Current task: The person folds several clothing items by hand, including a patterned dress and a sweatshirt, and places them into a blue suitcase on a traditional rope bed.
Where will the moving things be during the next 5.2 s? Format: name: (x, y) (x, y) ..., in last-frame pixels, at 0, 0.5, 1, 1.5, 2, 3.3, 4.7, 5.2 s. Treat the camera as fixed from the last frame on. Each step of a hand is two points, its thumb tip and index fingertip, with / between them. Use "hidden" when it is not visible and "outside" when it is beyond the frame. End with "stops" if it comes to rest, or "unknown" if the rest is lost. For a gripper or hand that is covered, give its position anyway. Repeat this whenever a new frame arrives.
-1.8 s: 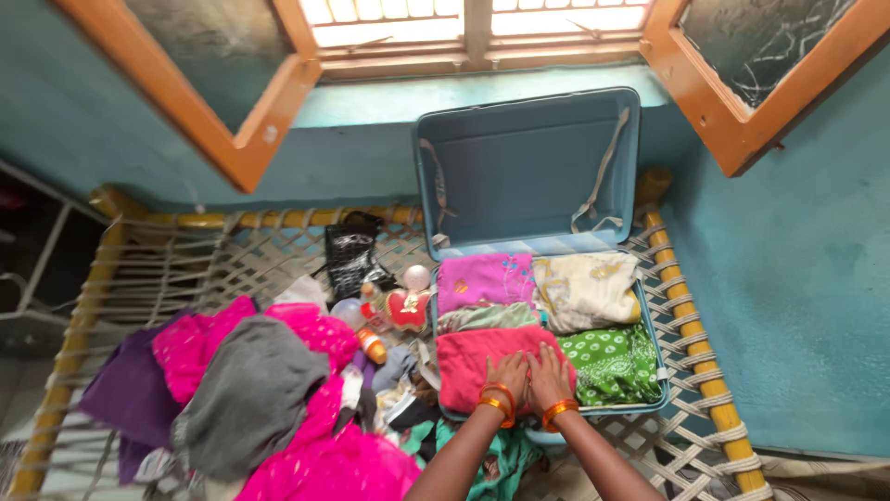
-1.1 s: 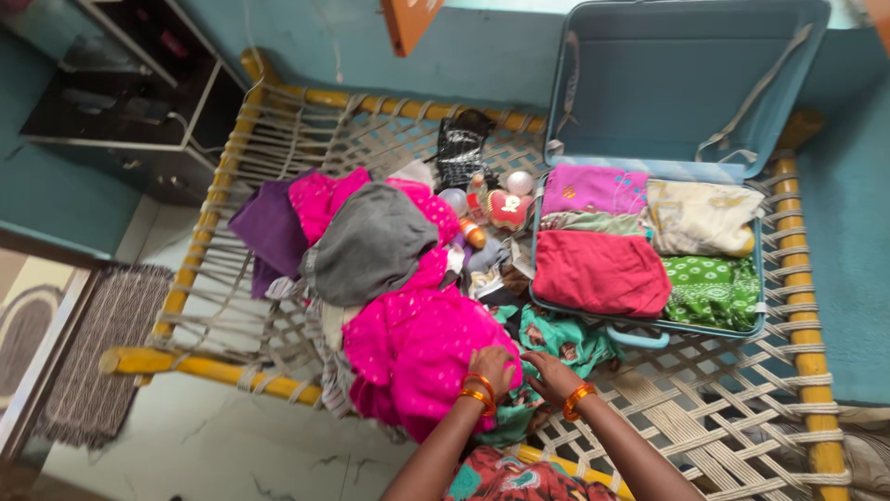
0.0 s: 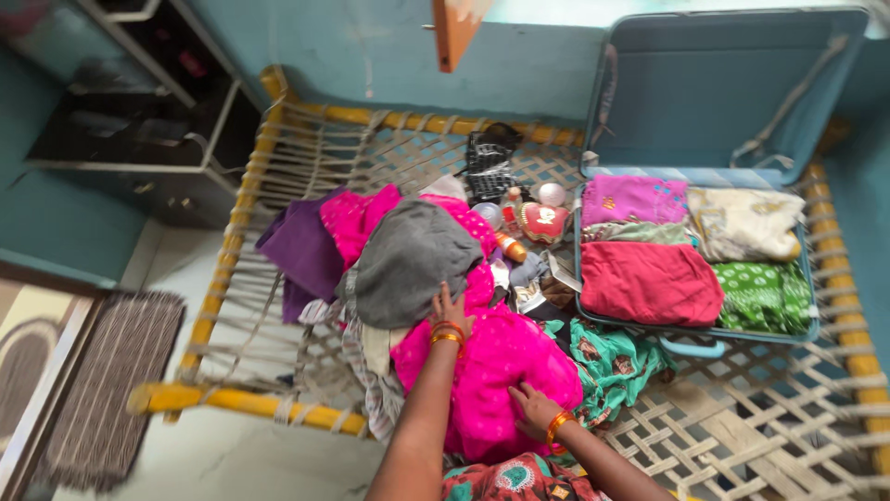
grey printed sweatpants: (412, 260) (415, 259) (503, 317) (520, 382) (496, 341) (517, 359) (516, 364) (497, 333)
left hand: (474, 320)/(461, 293) (452, 278)/(421, 275) (508, 345)/(534, 355) (478, 349)/(498, 355) (440, 329)/(457, 321) (439, 351)/(452, 321) (474, 341)/(460, 330) (532, 369)/(510, 316)
right hand: (512, 420)/(506, 379) (518, 407)/(518, 384) (550, 326)/(534, 319) (591, 377)/(563, 345) (609, 382)/(596, 352) (591, 296)/(560, 295) (581, 321)/(578, 305) (529, 350)/(558, 294)

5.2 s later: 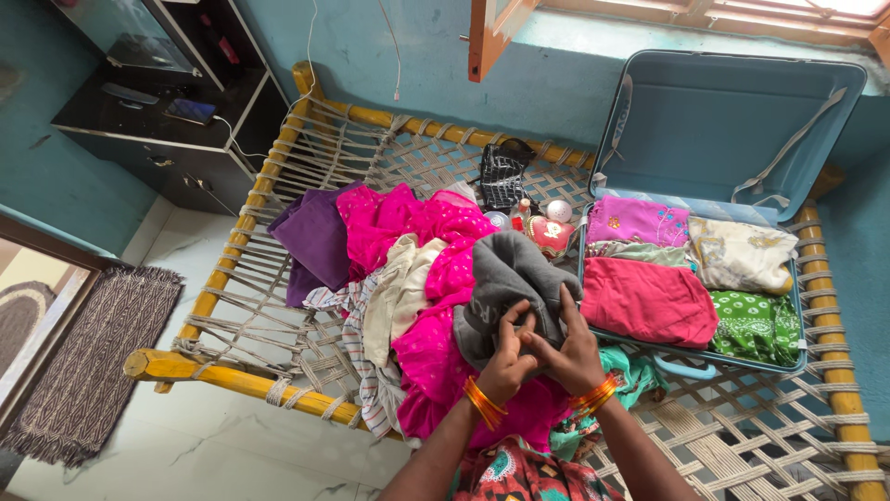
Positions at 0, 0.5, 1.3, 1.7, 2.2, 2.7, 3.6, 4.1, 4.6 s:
grey printed sweatpants: (517, 289) (530, 279) (518, 239) (515, 243) (483, 249) (460, 250) (523, 303) (463, 136) (500, 357)
left hand: (531, 353)/(517, 300) (553, 342)/(544, 300) (526, 278)/(529, 251) (525, 276)/(527, 253) (548, 280)/(543, 260) (513, 260)/(499, 232) (469, 232)/(480, 232) (433, 195)/(428, 145) (451, 418)/(469, 403)
right hand: (531, 335)/(565, 286) (581, 318)/(577, 276) (561, 340)/(548, 325) (540, 336)/(538, 323) (549, 343)/(557, 334) (563, 328)/(558, 308) (602, 352)/(591, 319) (634, 308)/(637, 290) (643, 368)/(639, 350)

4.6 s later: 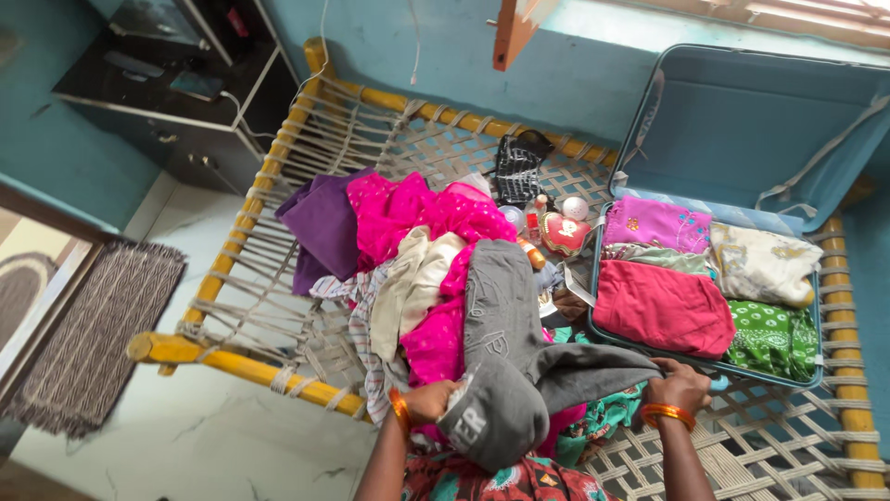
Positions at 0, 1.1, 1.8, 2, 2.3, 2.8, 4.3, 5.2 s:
grey printed sweatpants: (512, 359) (505, 359) (503, 356) (499, 355) (504, 359) (499, 359) (502, 334) (496, 354)
left hand: (461, 420)/(479, 405) (494, 459)/(506, 444) (497, 459)/(514, 443) (493, 457)/(513, 440) (495, 453)/(520, 438) (493, 456)/(512, 444) (488, 450)/(508, 444) (480, 456)/(501, 450)
right hand: (657, 377)/(654, 358) (488, 338)/(513, 304) (466, 322)/(470, 300) (512, 284)/(515, 278) (548, 280)/(551, 266) (467, 315)/(481, 271) (493, 212)/(499, 203) (488, 273)/(489, 263)

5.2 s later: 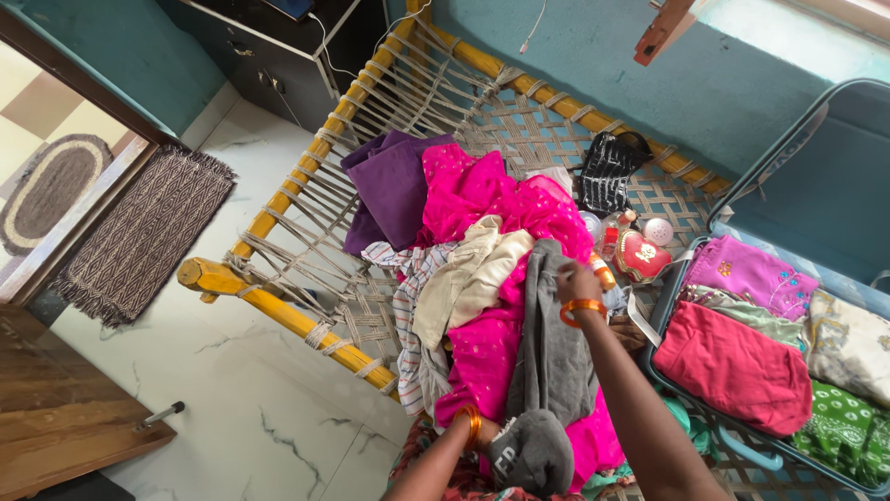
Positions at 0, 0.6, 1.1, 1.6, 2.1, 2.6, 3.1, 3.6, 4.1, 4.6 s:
grey printed sweatpants: (547, 369) (564, 328) (569, 336) (569, 355) (568, 359) (575, 337) (676, 383) (733, 412) (768, 352) (746, 277)
left hand: (508, 467)/(529, 467) (557, 351)/(557, 341) (551, 424)/(536, 366) (582, 371)/(587, 365) (532, 359)/(548, 362) (562, 336)/(554, 337) (633, 383)/(634, 395) (684, 362)/(701, 377) (725, 324)/(720, 297) (722, 255)/(700, 239)
right hand: (558, 281)/(561, 271) (635, 373)/(586, 368) (576, 402)/(589, 372) (599, 427)/(582, 416) (621, 377)/(620, 353) (604, 365)/(657, 373) (701, 411)/(709, 407) (761, 466)/(762, 427) (792, 374)/(864, 361) (780, 285)/(799, 282)

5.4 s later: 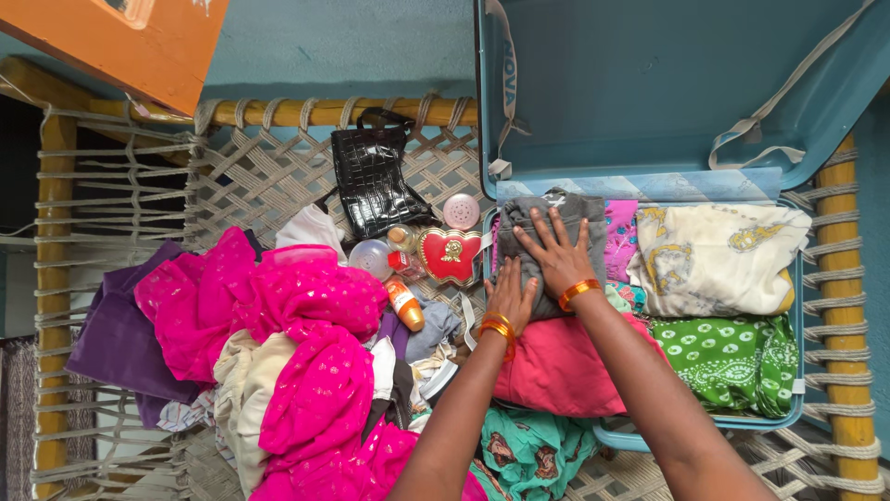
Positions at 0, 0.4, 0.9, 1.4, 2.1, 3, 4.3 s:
grey printed sweatpants: (551, 250) (546, 256) (548, 252) (549, 222) (551, 255) (552, 248) (564, 260)
left hand: (534, 281)/(515, 256) (559, 331)/(507, 268) (551, 317)/(508, 259) (538, 277)/(519, 250) (506, 248)/(478, 220) (532, 277)/(536, 231) (529, 398)/(515, 313)
right hand: (542, 258)/(516, 227) (549, 278)/(513, 247) (564, 259)/(594, 227) (572, 266)/(579, 229) (553, 276)/(558, 263) (554, 276)/(569, 208) (538, 360)/(519, 315)

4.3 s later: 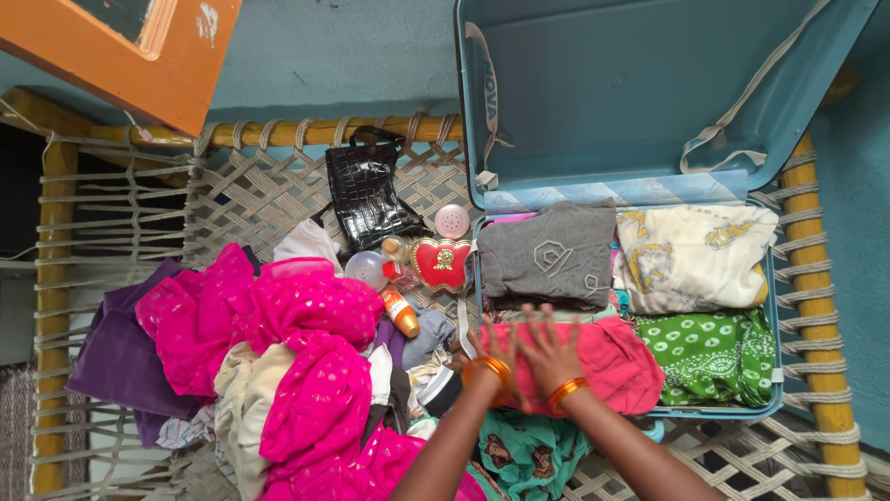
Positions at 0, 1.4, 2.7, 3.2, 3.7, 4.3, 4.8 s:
cream pants: (250, 404) (250, 404) (306, 447) (363, 500) outside outside outside
left hand: (527, 401)/(510, 318) (461, 469)/(442, 442) (367, 448)/(340, 442) (386, 490)/(388, 479) outside outside outside
right hand: (534, 363)/(514, 319) outside/(475, 494) outside/(393, 477) outside outside outside outside

